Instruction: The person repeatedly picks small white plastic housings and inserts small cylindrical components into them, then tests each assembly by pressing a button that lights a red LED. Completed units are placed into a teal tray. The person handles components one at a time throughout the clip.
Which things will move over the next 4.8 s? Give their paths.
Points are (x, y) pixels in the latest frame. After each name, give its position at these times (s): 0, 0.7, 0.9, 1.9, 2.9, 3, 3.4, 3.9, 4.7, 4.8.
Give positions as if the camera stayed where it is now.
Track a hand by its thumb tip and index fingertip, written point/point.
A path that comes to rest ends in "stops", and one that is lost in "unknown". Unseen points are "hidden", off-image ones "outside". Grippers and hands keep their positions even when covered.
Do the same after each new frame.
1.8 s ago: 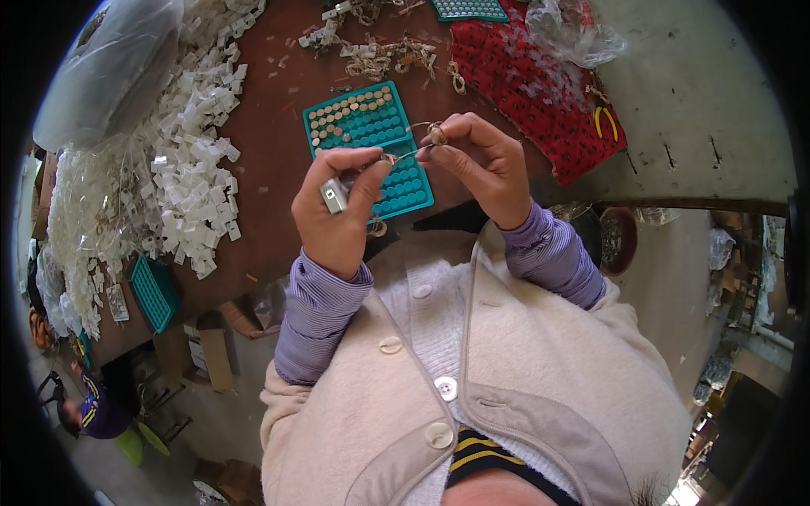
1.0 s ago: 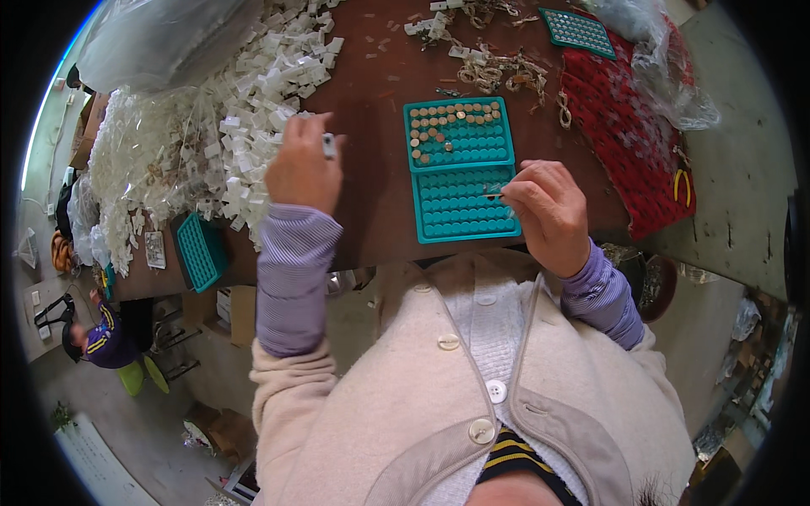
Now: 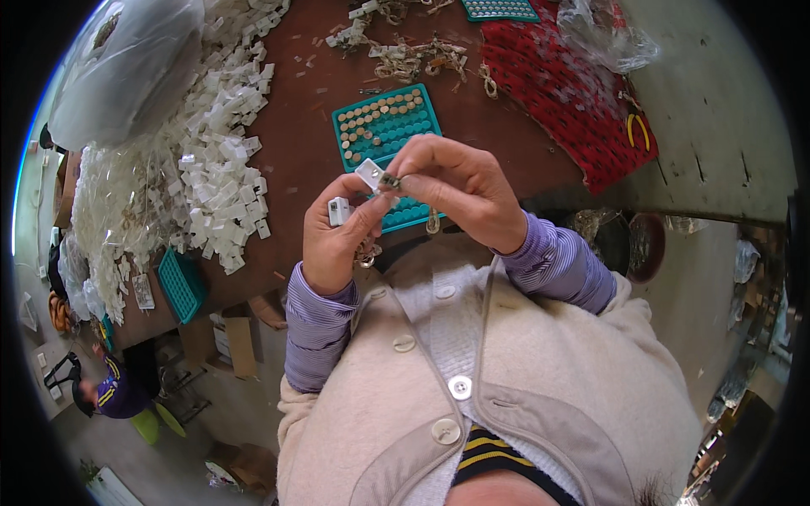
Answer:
white plastic battery housing with coiled wire: (339, 211) (339, 216) (346, 222) (358, 216) (314, 216) (291, 207) (301, 203) (315, 204) (293, 211) (296, 210)
white hinged plastic housing: (375, 178) (380, 189) (381, 194) (391, 188) (342, 169) (316, 161) (326, 159) (344, 157) (314, 168) (316, 167)
coiled LED wire with small circuit board: (411, 197) (427, 224) (418, 237) (444, 199) (369, 206) (343, 195) (348, 194) (367, 197) (336, 206) (338, 209)
left hand: (380, 201)/(376, 189) (399, 212)/(374, 191) (400, 219)/(373, 196) (402, 196)/(395, 177) (340, 186)/(345, 178) (313, 176)/(325, 163) (314, 172)/(330, 157) (342, 177)/(345, 157) (318, 183)/(325, 172) (317, 183)/(324, 173)
right hand: (406, 184)/(405, 183) (416, 206)/(425, 211) (410, 215)/(419, 214) (433, 195)/(440, 190) (396, 189)/(383, 161) (390, 160)/(387, 139) (389, 137)/(386, 126) (381, 152)/(382, 144) (364, 152)/(363, 145) (363, 155)/(361, 150)

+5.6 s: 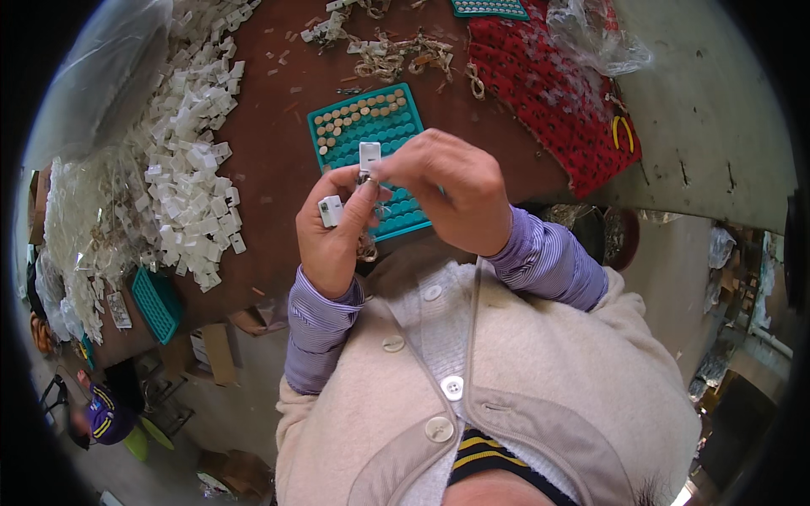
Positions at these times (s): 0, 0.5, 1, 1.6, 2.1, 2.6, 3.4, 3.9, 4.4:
white plastic battery housing with coiled wire: (330, 211) (331, 215) (423, 166) (401, 146) (410, 158) (438, 160) (418, 153) (396, 165) (391, 178)
white hinged plastic housing: (370, 164) (383, 181) (467, 152) (442, 119) (464, 138) (484, 154) (461, 129) (445, 150) (447, 156)
coiled LED wire with small circuit board: (381, 210) (389, 210) (426, 186) (467, 161) (468, 174) (479, 181) (454, 170) (448, 196) hidden
left hand: (372, 189)/(372, 173) (370, 192)/(377, 175) (460, 155)/(461, 156) (434, 130)/(446, 122) (444, 140)/(451, 132) (462, 143)/(475, 159) (437, 135)/(454, 146) (420, 149)/(444, 151) (441, 158)/(436, 142)
right hand: (397, 170)/(389, 157) (398, 170)/(405, 154) (470, 177)/(493, 166) (500, 96)/(497, 75) (479, 153)/(495, 140) (489, 170)/(505, 162) (470, 150)/(478, 117) (465, 138)/(467, 127) (451, 166)/(460, 144)

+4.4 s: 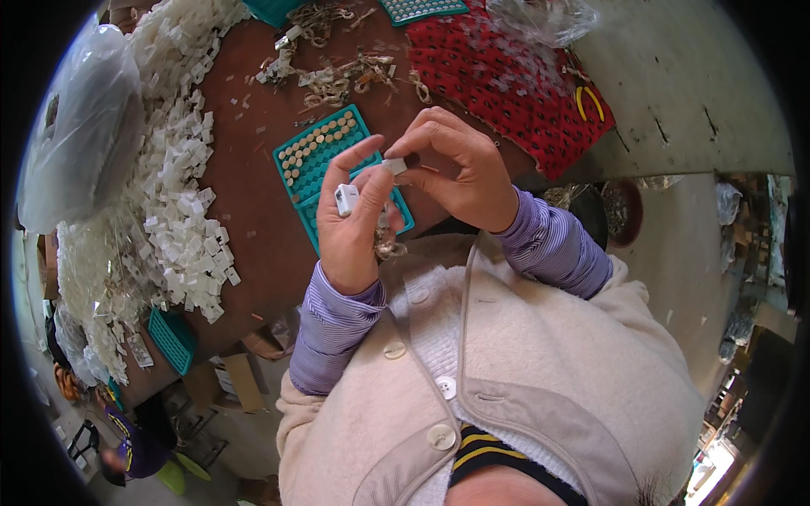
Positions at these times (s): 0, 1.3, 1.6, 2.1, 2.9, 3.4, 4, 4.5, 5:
white plastic battery housing with coiled wire: (346, 199) (340, 165) (326, 177) (340, 198) (303, 203) (357, 222) (317, 228) (93, 268) hidden
white hinged plastic housing: (394, 167) (376, 141) (367, 147) (389, 181) (311, 208) (356, 206) (327, 214) hidden hidden
coiled LED wire with small circuit board: hidden (392, 168) (378, 174) (364, 189) (338, 216) hidden hidden hidden hidden
coiled LED wire with small circuit board: (419, 87) (419, 87) (419, 87) (419, 87) (421, 76) (403, 139) (365, 188) (364, 182) (394, 177)
left hand: (386, 171)/(384, 155) (357, 144)/(381, 134) (347, 156)/(361, 139) (363, 176)/(385, 162) (271, 179)/(329, 186) (384, 189)/(357, 153) (359, 194)/(344, 182) (108, 235)/(95, 239) (204, 203)/(187, 202)
right hand: (400, 176)/(400, 154) (478, 98)/(481, 87) (454, 100)/(457, 94) (409, 178)/(419, 171) (423, 71)/(433, 66) (407, 134)/(420, 133) (385, 190)/(384, 185) (374, 184)/(374, 179) (406, 193)/(407, 189)

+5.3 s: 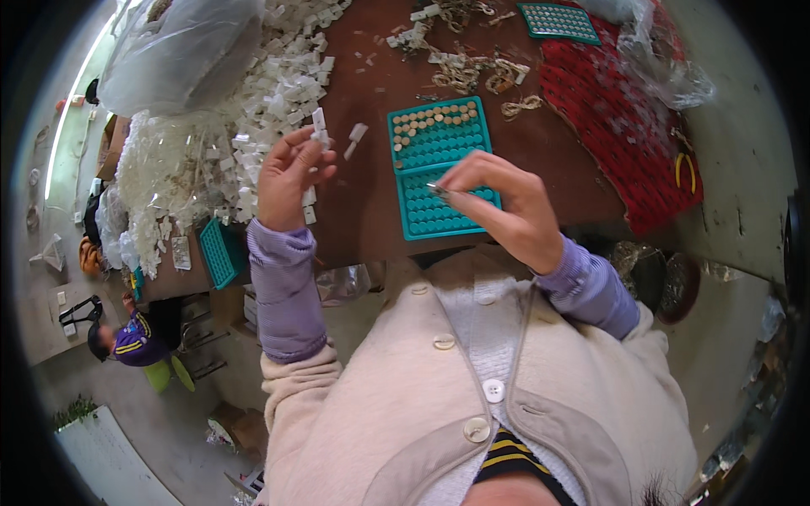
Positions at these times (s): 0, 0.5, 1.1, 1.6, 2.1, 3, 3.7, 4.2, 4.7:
coiled LED wire with small circuit board: (438, 191) (448, 256) (454, 203) (405, 204) (404, 201) (424, 206) (426, 201) (399, 192) (447, 213)
white hinged plastic housing: (320, 129) (400, 196) (411, 183) (368, 168) (377, 161) (406, 168) (402, 169) (384, 168) (436, 181)
white hinged plastic housing: (354, 140) (366, 165) stops
left hand: (311, 143)/(315, 133) (402, 219)/(391, 202) (413, 191)/(418, 189) (360, 184)/(371, 173) (364, 179)/(378, 165) (411, 195)/(408, 171) (398, 192)/(405, 175) (388, 185)/(390, 169) (440, 204)/(440, 181)
right hand: (454, 194)/(453, 191) (417, 224)/(422, 224) (452, 204)/(461, 204) (416, 151)/(412, 144) (413, 147)/(409, 142) (414, 179)/(413, 171) (423, 172)/(411, 159) (409, 159)/(399, 145) (449, 191)/(446, 176)

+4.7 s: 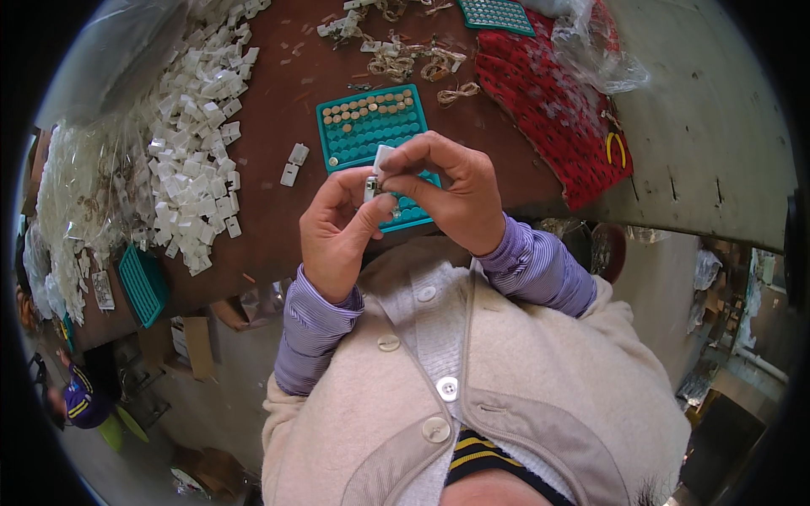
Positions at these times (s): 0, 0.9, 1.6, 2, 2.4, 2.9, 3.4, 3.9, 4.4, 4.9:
coiled LED wire with small circuit board: (394, 206) hidden (474, 152) (482, 178) (451, 192) (460, 191) (380, 174) hidden hidden hidden
white hinged plastic housing: (377, 173) (452, 160) (450, 142) (467, 159) (441, 166) (438, 157) (353, 136) (382, 166) (368, 186) (348, 201)
coiled LED wire with small circuit board: (458, 92) (458, 92) (458, 92) (458, 92) (458, 92) (458, 92) (445, 91) (466, 144) (423, 162) (360, 184)
left hand: (383, 198)/(378, 174) (441, 164)/(442, 164) (443, 140)/(450, 125) (455, 157)/(464, 148) (437, 175)/(443, 163) (426, 161)/(439, 158) (325, 113)/(364, 118) (428, 150)/(410, 110) (417, 163)/(401, 140) (304, 171)/(292, 159)
right hand: (393, 183)/(389, 167) (459, 178)/(481, 170) (540, 105)/(544, 102) (490, 161)/(505, 155) (457, 174)/(466, 161) (449, 160)/(457, 154) (449, 78)/(460, 78) (458, 123)/(466, 122) (438, 170)/(448, 157) (381, 180)/(379, 178)

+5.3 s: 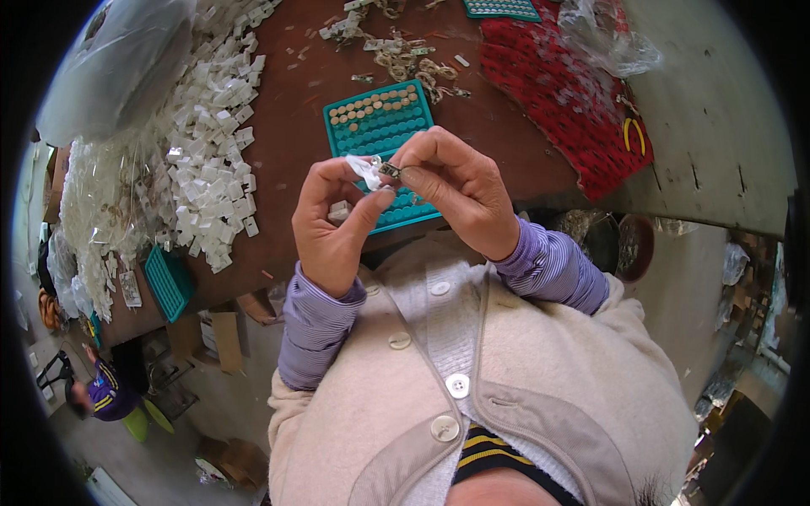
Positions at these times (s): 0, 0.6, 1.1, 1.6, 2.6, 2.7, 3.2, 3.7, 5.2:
white hinged plastic housing: (339, 211) (330, 222) (335, 213) (331, 208) (323, 198) (327, 194) (316, 196) (305, 197) (370, 203)
white hinged plastic housing: (368, 171) (368, 188) (358, 178) (310, 162) (341, 150) (351, 147) (315, 152) (322, 153) (402, 167)
coiled LED wire with small circuit board: (391, 172) (407, 238) (393, 188) (354, 193) (375, 192) (373, 195) (346, 191) (347, 199) (409, 220)
left hand: (384, 193)/(364, 172) (376, 214)/(360, 197) (367, 188)/(366, 176) (313, 179)/(319, 169) (343, 175)/(345, 152) (350, 174)/(346, 151) (316, 172)/(326, 158) (335, 176)/(330, 160) (413, 191)/(407, 170)
right hand: (403, 182)/(404, 179) (400, 213)/(393, 207) (400, 189)/(406, 185) (357, 145)/(359, 133) (359, 167)/(360, 157) (365, 167)/(366, 160) (345, 139)/(336, 129) (340, 155)/(340, 142) (423, 169)/(411, 153)

